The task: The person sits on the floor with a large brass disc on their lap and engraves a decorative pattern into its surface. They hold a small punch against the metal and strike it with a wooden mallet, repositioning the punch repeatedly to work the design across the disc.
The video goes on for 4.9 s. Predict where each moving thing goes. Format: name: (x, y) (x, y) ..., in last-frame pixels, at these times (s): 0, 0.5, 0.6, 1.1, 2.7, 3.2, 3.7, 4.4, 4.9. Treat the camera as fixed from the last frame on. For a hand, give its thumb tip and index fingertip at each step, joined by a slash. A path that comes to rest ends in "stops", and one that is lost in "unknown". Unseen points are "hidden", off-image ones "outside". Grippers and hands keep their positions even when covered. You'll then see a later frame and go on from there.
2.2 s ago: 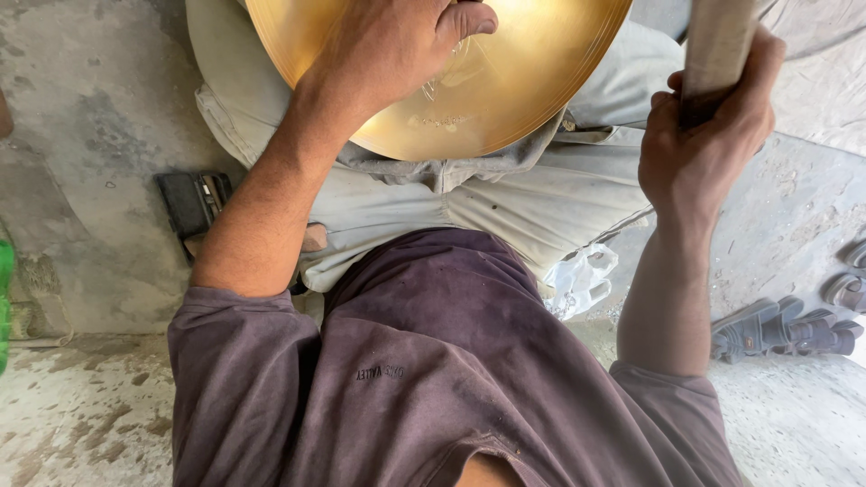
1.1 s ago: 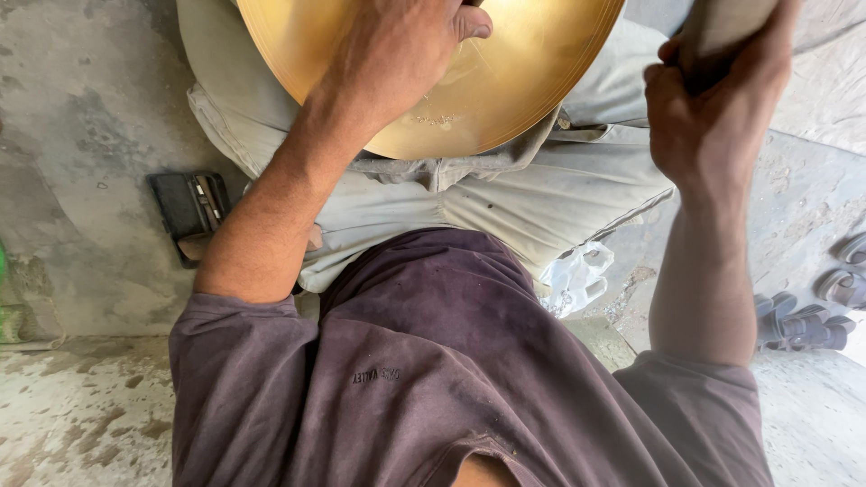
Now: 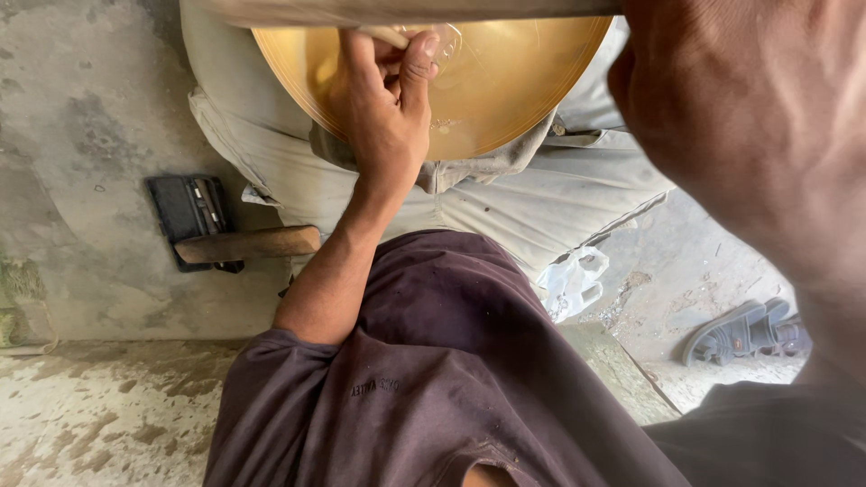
wooden mallet stick: (433, 9) (387, 36) (406, 24) (370, 36) (646, 106) (679, 31) (674, 39) (715, 52) (698, 30)
small metal punch: (386, 35) (375, 51) (373, 54) hidden hidden outside hidden hidden (440, 18)
left hand: (429, 38)/(399, 18) (419, 51)/(395, 42) (419, 49)/(396, 42) (426, 47)/(405, 38) (479, 17)/(458, 2) (484, 17)/outside (486, 14)/(458, 7) (474, 42)/(454, 29) (465, 38)/(444, 11)
right hand: (681, 10)/outside (650, 3)/outside (650, 7)/outside (673, 13)/outside (593, 157)/(637, 134) (672, 53)/outside (741, 76)/(725, 7) (662, 68)/(689, 23) (656, 45)/(667, 6)

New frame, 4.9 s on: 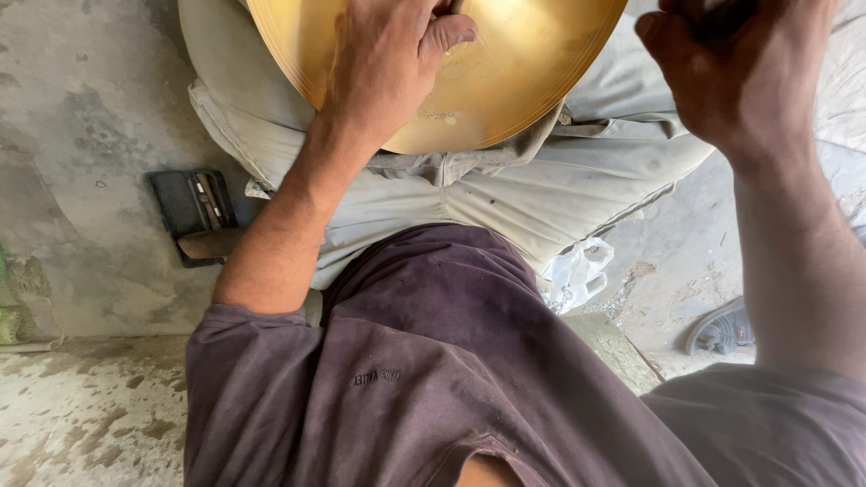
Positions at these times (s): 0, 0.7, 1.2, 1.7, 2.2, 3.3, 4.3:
wooden mallet stick: (717, 16) (630, 8) (544, 1) (641, 17) (710, 30) (679, 91) (700, 40)
small metal punch: (448, 7) (385, 22) (378, 37) (398, 9) (484, 4) hidden (464, 6)
left hand: (474, 27)/outside (438, 38)/(406, 22) (431, 35)/(401, 33) (452, 29)/(419, 16) (493, 42)/outside (485, 9)/outside (490, 27)/(462, 5)
right hand: (672, 32)/outside outside/(659, 4) outside/(649, 5) (689, 5)/(680, 8) (693, 55)/(727, 14) (626, 129)/(671, 117) (678, 67)/(713, 18)

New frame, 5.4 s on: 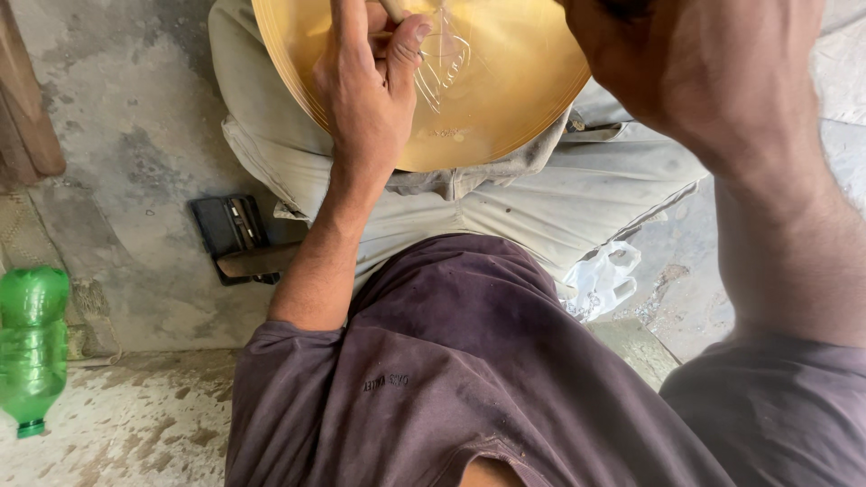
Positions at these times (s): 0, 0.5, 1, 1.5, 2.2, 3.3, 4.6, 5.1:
wooden mallet stick: (622, 8) (609, 10) (577, 89) (619, 111) (629, 52) (642, 37) (614, 156) (633, 120)
small metal punch: (394, 9) (427, 3) (506, 40) (484, 12) (467, 35) (414, 50) (487, 76) (493, 89)
left hand: (424, 17)/(390, 0) (451, 26)/outside (476, 53)/(500, 27) (470, 51)/outside (466, 62)/(473, 13) (448, 81)/(422, 45) (478, 105)/(483, 66) (472, 100)/(486, 77)
right hand: outside/(602, 14) (580, 31)/outside (540, 174)/(589, 160) (555, 196)/(605, 163) (608, 111)/(635, 63) (657, 26)/(634, 37) (586, 206)/(625, 176) (593, 173)/(619, 145)

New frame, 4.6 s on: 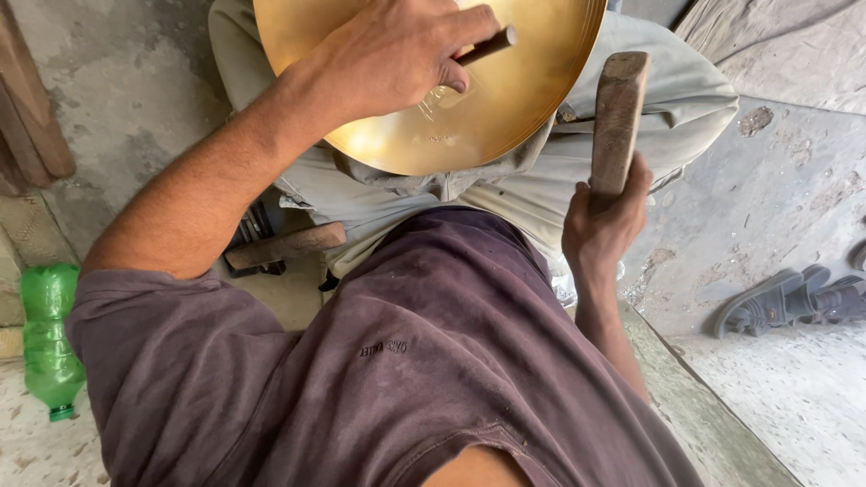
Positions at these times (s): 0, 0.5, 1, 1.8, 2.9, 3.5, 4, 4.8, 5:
wooden mallet stick: (616, 133) (636, 94) (589, 21) (608, 23) (671, 50) (607, 154) (611, 122) (590, 26) (574, 17)
small metal punch: (484, 49) (491, 62) (427, 28) (426, 22) (465, 39) (504, 113) (497, 65) (426, 37) (412, 35)
left hand: (476, 80)/(481, 38) (469, 75)/(484, 50) (450, 56)/(419, 28) (448, 44)/(419, 4) (473, 75)/(463, 31) (470, 103)/(497, 95) (476, 90)/(487, 51) (446, 61)/(417, 39) (442, 55)/(415, 38)
right hand: (587, 185)/(627, 153) (594, 150)/(622, 120) (656, 43)/outside (703, 48)/outside (636, 82)/(673, 16) (565, 192)/(590, 171) (587, 173)/(624, 150) (699, 37)/outside (700, 20)/outside

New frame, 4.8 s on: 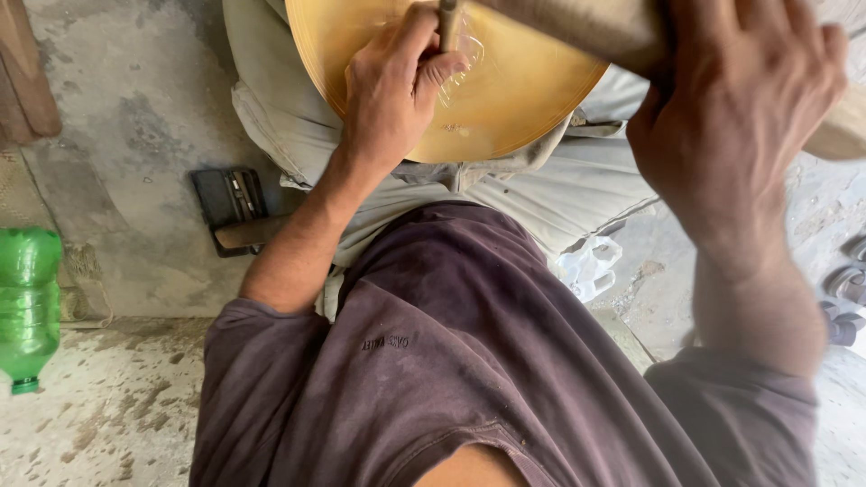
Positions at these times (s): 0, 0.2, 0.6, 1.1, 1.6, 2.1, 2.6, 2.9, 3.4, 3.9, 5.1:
wooden mallet stick: (616, 32) (601, 22) (614, 22) (666, 35) (684, 42) (622, 82) (685, 84) (673, 78) (707, 66) (618, 16) (666, 145)
small metal punch: (449, 27) (435, 23) (446, 23) (433, 33) (444, 31) (513, 49) (505, 47) (463, 31) (480, 33) (443, 28) (309, 29)
left hand: (466, 54)/(440, 28) (463, 47)/(437, 27) (470, 44)/(446, 21) (469, 59)/(440, 42) (476, 62)/(450, 43) (500, 79)/(500, 42) (495, 81)/(496, 42) (485, 57)/(458, 32) (487, 65)/(476, 22) (466, 58)/(441, 36) (359, 47)/(333, 30)
right hand: (721, 54)/outside (724, 38)/(682, 8) (726, 29)/(704, 16) (742, 70)/(724, 39) (729, 56)/(711, 34) (638, 111)/(662, 94) (639, 110)/(671, 76) (661, 106)/(689, 68) (669, 90)/(702, 29) (686, 25)/(678, 31) (604, 166)/(636, 152)

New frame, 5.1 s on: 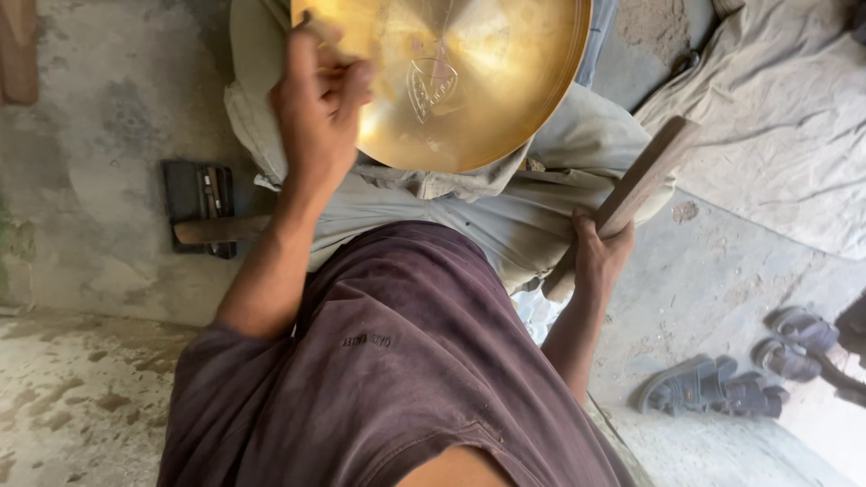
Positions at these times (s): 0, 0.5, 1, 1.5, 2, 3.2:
wooden mallet stick: (633, 192) (615, 47) (557, 1) (646, 73) (651, 127) (615, 103)
small metal punch: (322, 32) (379, 20) (395, 17) (440, 29) (495, 60) (486, 56)
left hand: (367, 58)/(345, 38) (412, 42)/(387, 14) (424, 42)/(396, 9) (457, 47)/(441, 24) (480, 86)/(501, 47) (473, 87)/(483, 47)
right hand: (579, 205)/(606, 197) (579, 125)/(626, 69) (651, 15)/outside (637, 116)/(659, 64) (589, 172)/(635, 141) (602, 146)/(626, 111)

